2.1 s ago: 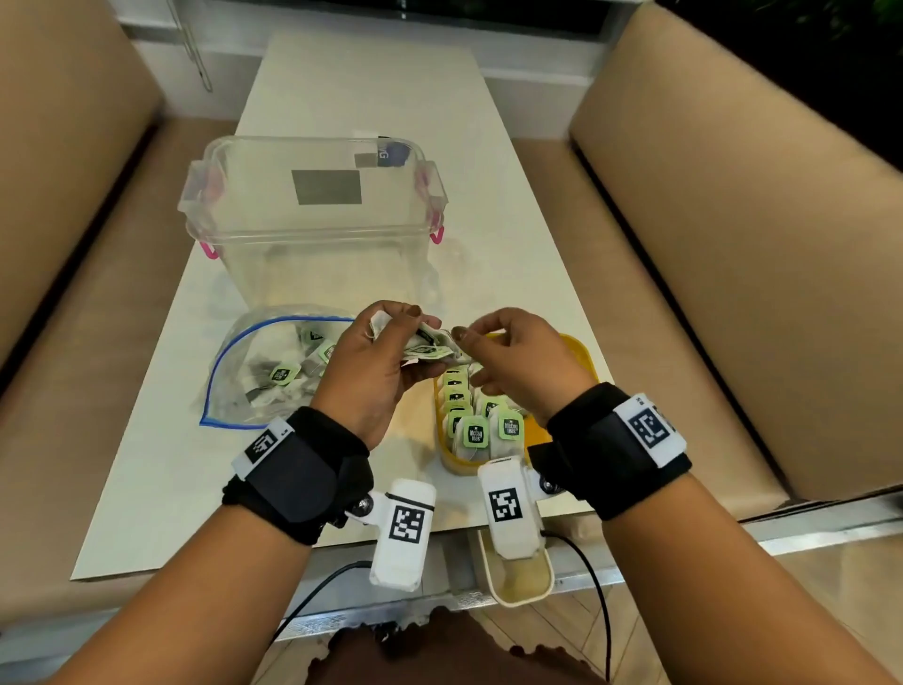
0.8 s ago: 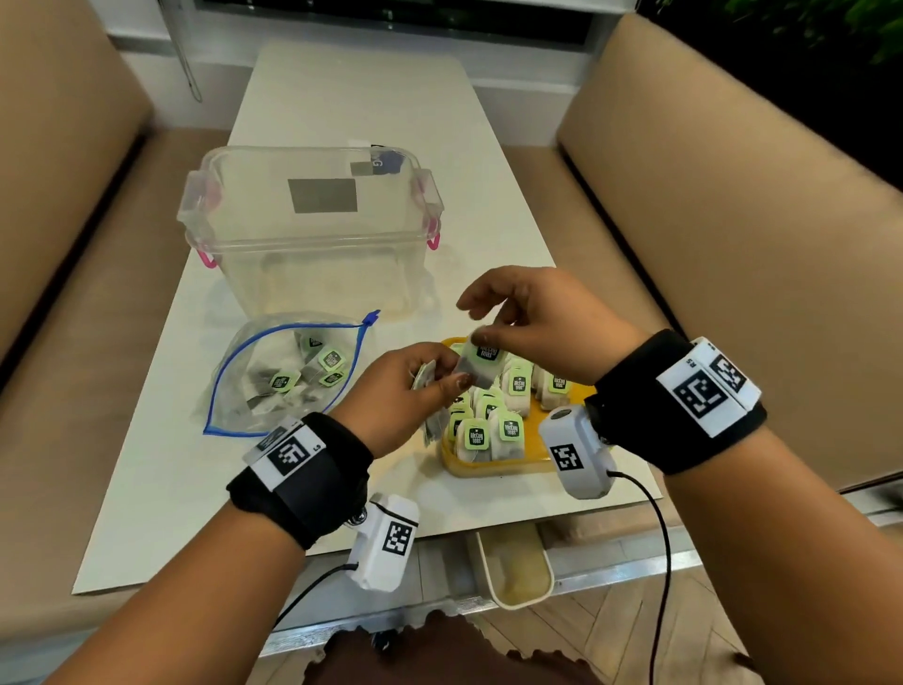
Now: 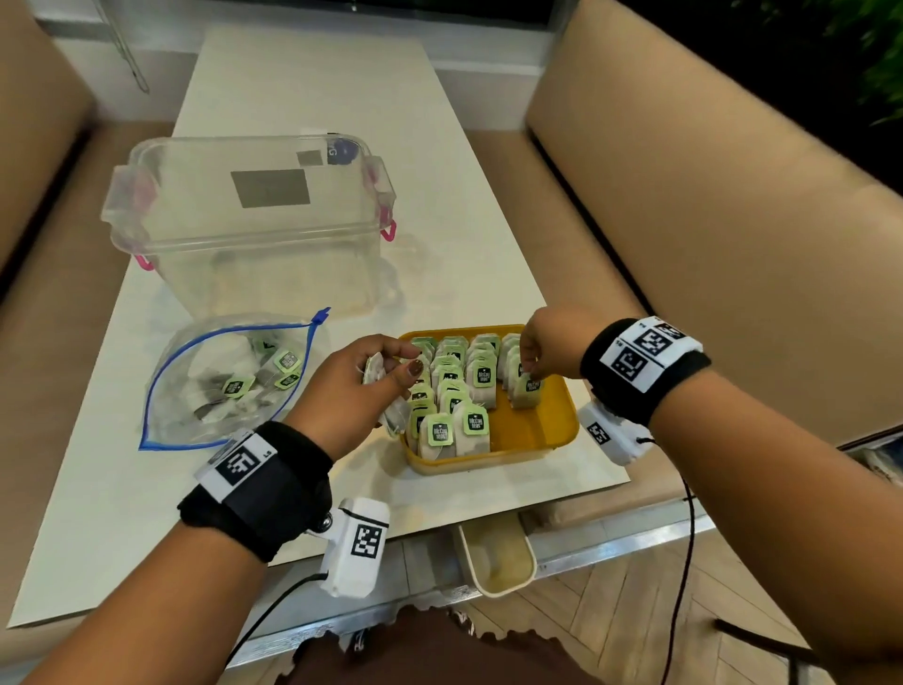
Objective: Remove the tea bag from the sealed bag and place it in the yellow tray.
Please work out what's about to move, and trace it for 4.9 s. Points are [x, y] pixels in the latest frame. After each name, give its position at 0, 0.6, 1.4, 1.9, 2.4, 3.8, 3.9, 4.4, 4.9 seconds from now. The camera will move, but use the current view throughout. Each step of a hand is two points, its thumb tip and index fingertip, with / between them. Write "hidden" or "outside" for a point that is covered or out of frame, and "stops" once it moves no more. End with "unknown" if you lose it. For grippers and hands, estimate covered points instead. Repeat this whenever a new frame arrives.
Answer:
tea bag with green tag: hidden hidden [398, 368] [403, 345] [434, 355] [521, 389] stops
tea bag with green tag: hidden hidden hidden hidden hidden hidden hidden [398, 373] [441, 355]
tea bag with green tag: [384, 388] [382, 384] [355, 360] [355, 362] [385, 378] [360, 389] [360, 385] [371, 370] [382, 355]
left hand: [416, 361]/[418, 355] [403, 356]/[403, 370] [394, 338]/[394, 334] [386, 347]/[386, 339] [425, 381]/[416, 375] [390, 368]/[391, 388] [381, 356]/[391, 386] [385, 335]/[393, 355] [424, 353]/[417, 369]
right hand: [530, 372]/[529, 367] [485, 354]/[484, 346] [409, 378]/[403, 377] [420, 372]/[412, 360] [450, 340]/[447, 339] [495, 358]/[494, 351] [466, 354]/[468, 347] [421, 369]/[420, 377] [463, 343]/[450, 320]

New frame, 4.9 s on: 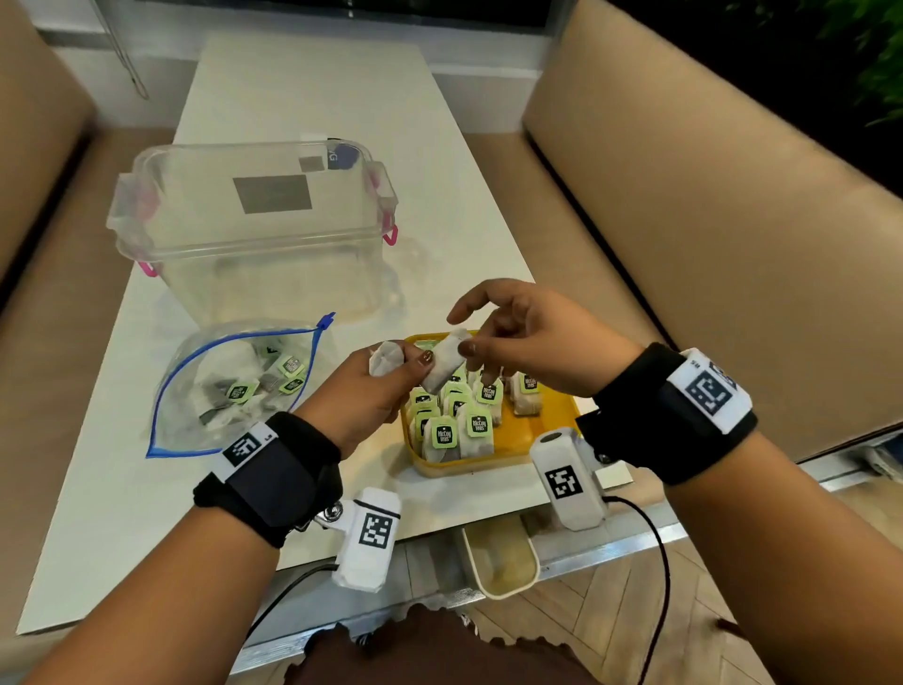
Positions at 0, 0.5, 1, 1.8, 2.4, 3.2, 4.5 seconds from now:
clear zip bag with blue seal: [233, 386] [233, 386] [233, 386] [233, 386] [233, 386] [233, 386] [224, 409]
tea bag with green tag: [446, 359] [471, 353] [480, 348] [530, 402] [531, 400] hidden hidden
tea bag with green tag: [387, 359] [393, 351] [398, 358] [411, 377] [456, 366] [536, 414] [534, 413]
left hand: [428, 356]/[422, 373] [435, 339]/[440, 359] [435, 356]/[425, 367] [395, 367]/[402, 372] [442, 393]/[441, 370] [406, 395]/[395, 380] [210, 459]/[234, 405]
right hand: [468, 347]/[454, 323] [483, 333]/[483, 340] [505, 331]/[495, 334] [533, 371]/[529, 371] [478, 356]/[479, 346] [535, 385]/[531, 382] [257, 437]/[275, 431]

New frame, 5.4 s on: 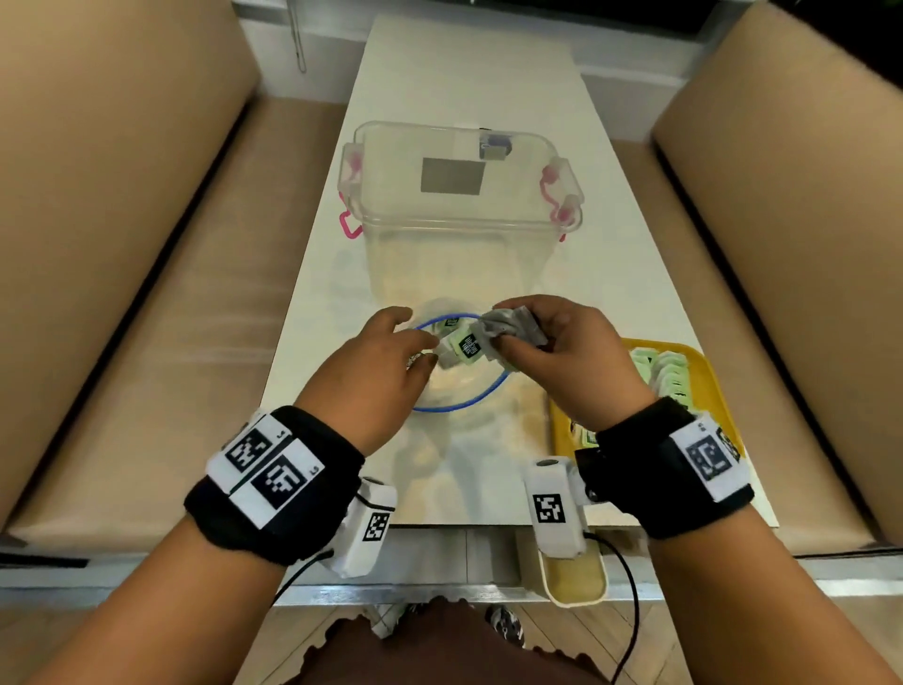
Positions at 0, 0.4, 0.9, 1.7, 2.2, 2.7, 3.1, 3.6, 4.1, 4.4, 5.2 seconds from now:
clear zip bag with blue seal: [451, 370] [517, 358] stops
tea bag with green tag: hidden hidden hidden [643, 348] [653, 362] [701, 396] [690, 421] hidden hidden hidden hidden
tea bag with green tag: hidden hidden hidden hidden hidden hidden hidden [647, 386] [628, 371] [645, 349] [666, 422]
tea bag with green tag: [501, 331] [587, 295] [595, 327] [610, 338] [612, 371] [597, 376] [608, 374] [624, 361] [609, 342] [601, 334] [581, 350]
left hand: [429, 354]/[440, 343] [534, 261]/[543, 320] [584, 314]/[605, 311] [590, 339]/[633, 326] [645, 390]/[646, 381] [621, 383]/[620, 379] [620, 376]/[633, 373] [634, 378]/[645, 348] [610, 342]/[624, 341] [618, 330]/[619, 335] [581, 353]/[592, 354]
right hand: [500, 339]/[489, 319] [574, 304]/[567, 272] [609, 342]/[584, 322] [671, 336]/[676, 324] [667, 343]/[661, 331] [720, 383]/[715, 380] [704, 420]/[699, 420] [681, 376]/[674, 373] [651, 374]/[638, 357] [668, 342]/[664, 343] [670, 398]/[671, 400]

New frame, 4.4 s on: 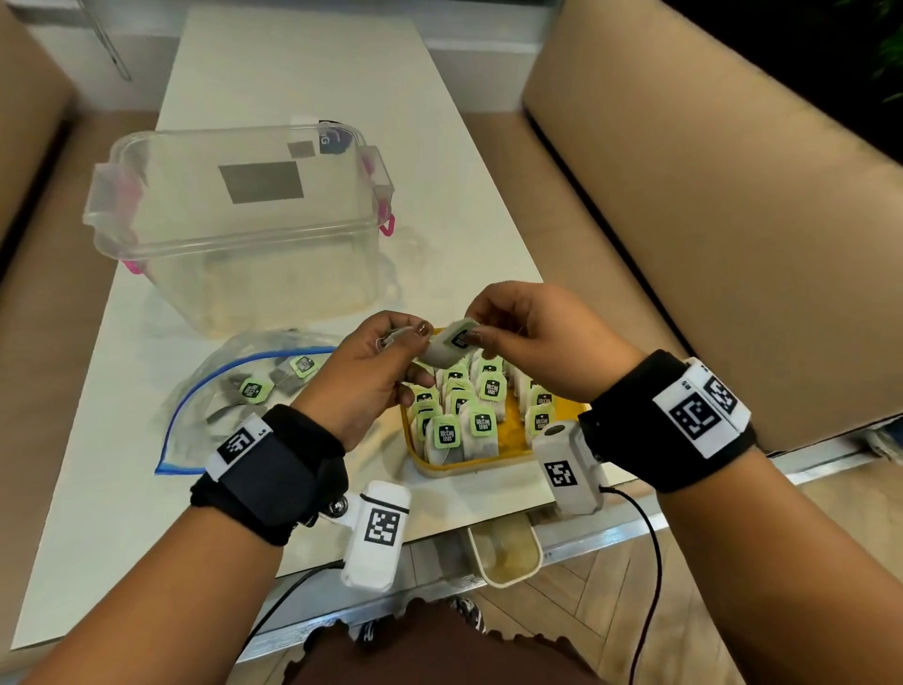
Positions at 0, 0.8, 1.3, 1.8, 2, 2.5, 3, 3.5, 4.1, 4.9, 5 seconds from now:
tea bag with green tag: [450, 343] [512, 405] [499, 403] hidden hidden hidden hidden hidden hidden hidden hidden
tea bag with green tag: [397, 339] [394, 356] [392, 358] [449, 363] [447, 372] [520, 391] [514, 421] [504, 423] hidden hidden hidden
left hand: [425, 327]/[430, 332] [404, 356]/[416, 354] [396, 353]/[404, 351] [447, 370]/[444, 351] [445, 366]/[441, 347] [408, 381]/[394, 370] [413, 411]/[396, 372] [412, 402]/[394, 369] [210, 429]/[216, 398] [163, 446]/[200, 381] [166, 446]/[200, 384]
right hand: [471, 332]/[469, 333] [512, 380]/[513, 382] [504, 371]/[499, 376] [497, 351]/[439, 345] [475, 364]/[458, 358] [524, 367]/[517, 372] [506, 391]/[500, 393] [481, 369]/[481, 366] [261, 400]/[256, 408] [218, 425]/[225, 421] [225, 424]/[225, 423]

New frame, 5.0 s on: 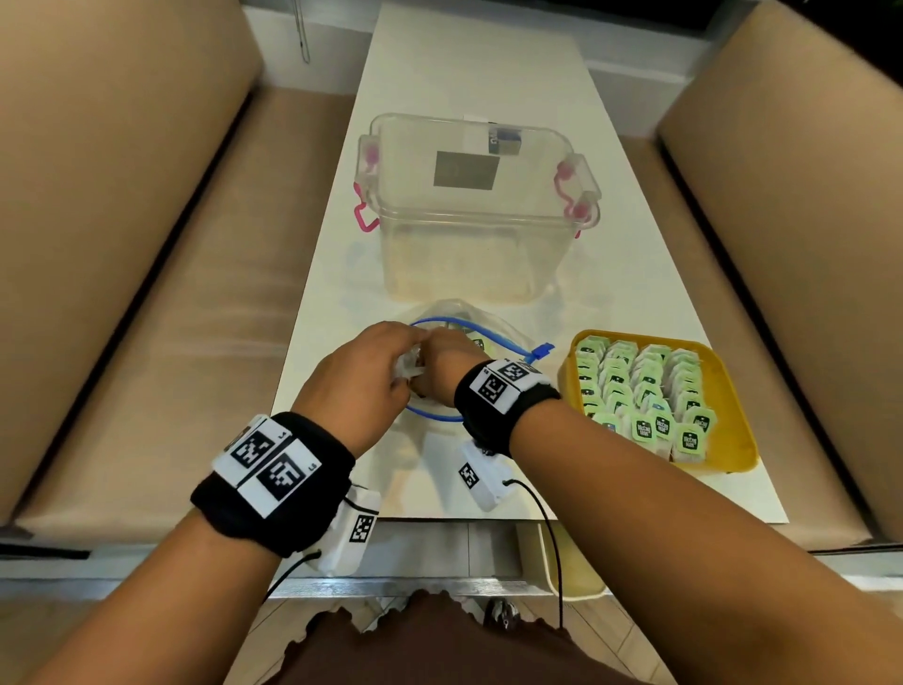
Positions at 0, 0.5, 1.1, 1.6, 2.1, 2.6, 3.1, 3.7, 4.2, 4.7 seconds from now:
clear zip bag with blue seal: [459, 354] [461, 343] [454, 343] [396, 330] stops
tea bag with green tag: hidden hidden hidden hidden [604, 324] [668, 314] [684, 342] [689, 442] [667, 444] [672, 440]
tea bag with green tag: hidden hidden [529, 306] [587, 295] [555, 303] [586, 337] [603, 342] [564, 376] [560, 381] [559, 372]
left hand: [393, 381]/[427, 334] [406, 365]/[426, 317] [452, 302]/[454, 296] [621, 297]/[594, 266] [560, 291]/[566, 294] [607, 327]/[615, 326] [632, 345]/[628, 342] [590, 383]/[579, 373] [587, 392]/[572, 378] [584, 368]/[582, 372]
right hand: [419, 375]/[419, 374] [458, 354]/[444, 351] [534, 310]/[522, 296] [582, 315]/[568, 301] [600, 327]/[604, 337] [649, 337]/[653, 325] [672, 348]/[674, 323] [678, 431]/[667, 422] [658, 444]/[641, 422] [665, 433]/[662, 417]

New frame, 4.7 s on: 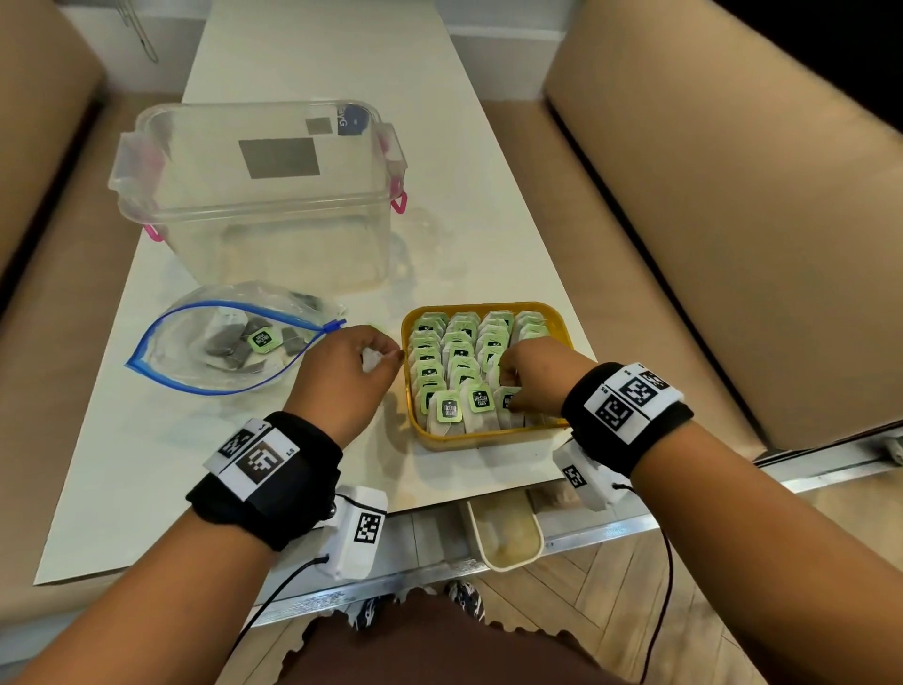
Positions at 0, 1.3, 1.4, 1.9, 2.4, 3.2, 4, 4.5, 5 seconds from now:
tea bag with green tag: hidden [471, 326] [477, 326] [547, 407] stops
tea bag with green tag: [372, 359] [418, 345] [422, 345] hidden hidden [386, 346] [453, 357] [465, 351] [476, 347]
left hand: [398, 350]/[399, 355] [457, 347]/[457, 340] [460, 346]/[459, 344] [422, 365]/[406, 346] [416, 368]/[403, 350] [409, 346]/[416, 332] [441, 323]/[446, 287] [480, 372]/[464, 352] [475, 367]/[470, 361]
right hand: [509, 399]/[507, 383] [485, 306]/[485, 307] [482, 322]/[484, 318] [542, 410]/[530, 391] [547, 407]/[539, 400] [526, 360]/[528, 349] [462, 354]/[471, 350] [478, 319]/[472, 329] [480, 351]/[479, 350]

